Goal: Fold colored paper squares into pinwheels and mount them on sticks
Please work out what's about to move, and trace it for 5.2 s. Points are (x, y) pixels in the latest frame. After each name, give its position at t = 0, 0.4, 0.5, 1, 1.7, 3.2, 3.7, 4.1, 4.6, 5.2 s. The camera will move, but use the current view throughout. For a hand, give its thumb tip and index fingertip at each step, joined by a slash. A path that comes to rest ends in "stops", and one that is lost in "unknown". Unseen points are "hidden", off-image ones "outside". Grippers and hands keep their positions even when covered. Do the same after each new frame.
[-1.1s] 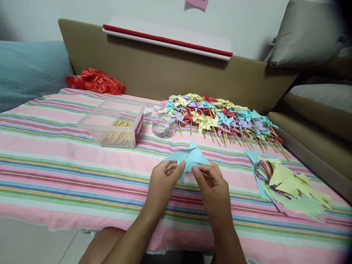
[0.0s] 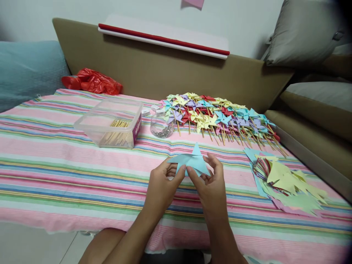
light blue paper pinwheel: (190, 161) (188, 167) (190, 167) (200, 159) (178, 156) (187, 161) (185, 162) (187, 167) (189, 176) (193, 168)
left hand: (188, 167)/(185, 167) (185, 173)/(183, 154) (185, 170)/(181, 153) (197, 171)/(192, 167) (177, 155)/(175, 162) (189, 167)/(181, 173) (185, 161)/(170, 173) (188, 169)/(173, 176) (187, 176)/(174, 182) (187, 172)/(184, 169)
right hand: (190, 167)/(204, 155) (188, 171)/(186, 167) (189, 170)/(187, 165) (195, 164)/(194, 160) (192, 167)/(206, 156) (189, 166)/(193, 166) (189, 166)/(193, 166) (197, 168)/(195, 163) (188, 178)/(184, 170) (193, 170)/(190, 166)

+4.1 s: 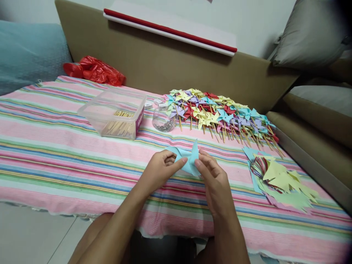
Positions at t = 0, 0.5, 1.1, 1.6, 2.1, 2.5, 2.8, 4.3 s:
light blue paper pinwheel: (188, 159) (190, 167) (194, 160) (200, 156) (198, 158) (199, 155) (197, 155) (185, 152)
left hand: (189, 160)/(174, 167) (188, 167)/(175, 172) (189, 163)/(185, 161) (198, 164)/(197, 161) (200, 171)/(191, 159) (198, 164)/(193, 154) (195, 159)/(191, 157) (188, 154)/(181, 164)
right hand: (198, 160)/(196, 156) (189, 169)/(185, 161) (194, 162)/(191, 159) (199, 158)/(198, 157) (193, 161)/(191, 160) (196, 158)/(196, 153) (196, 159)/(196, 153) (191, 158)/(190, 159)

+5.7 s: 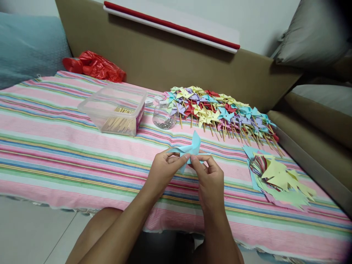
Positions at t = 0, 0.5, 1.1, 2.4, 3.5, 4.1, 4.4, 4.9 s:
light blue paper pinwheel: (189, 152) (188, 151) (125, 126) (127, 124) (157, 85) (190, 133) (193, 142) (196, 144)
small metal pin: hidden hidden hidden hidden hidden (199, 144) (198, 148) (195, 151)
left hand: (192, 156)/(182, 163) (192, 156)/(180, 164) (128, 125)/(130, 128) (128, 124)/(131, 126) (165, 92)/(158, 95) (190, 136)/(184, 141) (193, 144)/(185, 153) (196, 148)/(191, 150)
right hand: (192, 156)/(193, 160) (193, 155)/(194, 158) (176, 115)/(177, 112) (168, 111)/(164, 108) (202, 165)/(192, 154) (204, 147)/(204, 147) (201, 150)/(200, 149) (200, 152)/(198, 152)

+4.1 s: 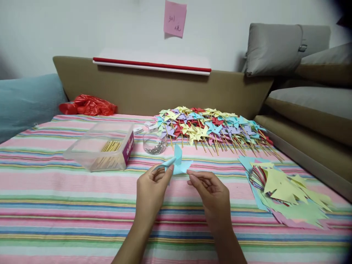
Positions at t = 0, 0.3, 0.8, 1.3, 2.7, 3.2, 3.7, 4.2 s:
light blue paper pinwheel: (177, 163) (181, 171) (185, 172) (188, 175) (186, 187) (186, 186) (186, 186) (190, 179)
small metal pin: (186, 172) (187, 177) (186, 180) (188, 182) hidden hidden hidden hidden
left hand: (175, 167)/(172, 171) (182, 174)/(176, 184) (185, 177)/(182, 179) (187, 181)/(188, 178) (178, 190)/(187, 184) (175, 191)/(186, 184) (182, 186)/(186, 181) (181, 184)/(184, 174)
right hand: (192, 176)/(193, 174) (191, 179)/(189, 178) (191, 180)/(188, 181) (192, 182)/(190, 184) (192, 184)/(190, 183) (192, 182)/(190, 181) (194, 182)/(192, 180) (194, 179)/(191, 179)

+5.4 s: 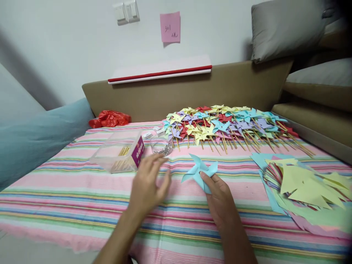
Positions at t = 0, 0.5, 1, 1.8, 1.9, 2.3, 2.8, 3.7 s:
light blue paper pinwheel: (200, 172) (199, 172) (200, 172) (190, 197) (188, 198) (188, 194) (189, 193) (188, 175)
small metal pin: (199, 171) (199, 171) (200, 171) hidden hidden hidden hidden (188, 176)
wooden stick: hidden hidden (127, 129) (186, 190) (185, 191) (185, 191) (187, 195) (184, 192)
left hand: (166, 168)/(167, 157) (135, 140)/(129, 146) (130, 132)/(124, 139) (188, 202)/(197, 210) (185, 203)/(192, 215) (185, 200)/(192, 209) (185, 201)/(190, 209) (185, 198)/(189, 209)
right hand: (201, 171)/(198, 166) (201, 170)/(199, 165) (202, 170)/(199, 167) (190, 191)/(189, 191) (190, 190)/(187, 190) (190, 187)/(187, 189) (192, 186)/(188, 187) (189, 175)/(194, 169)

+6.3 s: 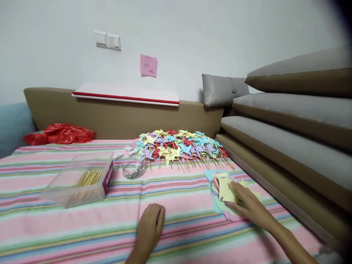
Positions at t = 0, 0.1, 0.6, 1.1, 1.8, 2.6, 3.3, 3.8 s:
pale yellow pinwheel paper: (228, 189) (228, 189) (229, 193) (222, 172) (153, 192) (137, 188) (143, 187) (143, 189)
left hand: (162, 211)/(164, 215) (163, 212)/(165, 216) (165, 218)/(168, 219) (170, 218)/(170, 215) (146, 197)/(147, 192) (138, 193)/(137, 185) (145, 197)/(146, 190) (145, 196)/(145, 191)
right hand: (230, 203)/(229, 184) (230, 203)/(230, 186) (237, 194)/(233, 192) (224, 174)/(224, 170) (162, 183)/(161, 181) (144, 207)/(142, 203) (147, 195)/(149, 196) (146, 196)/(157, 189)

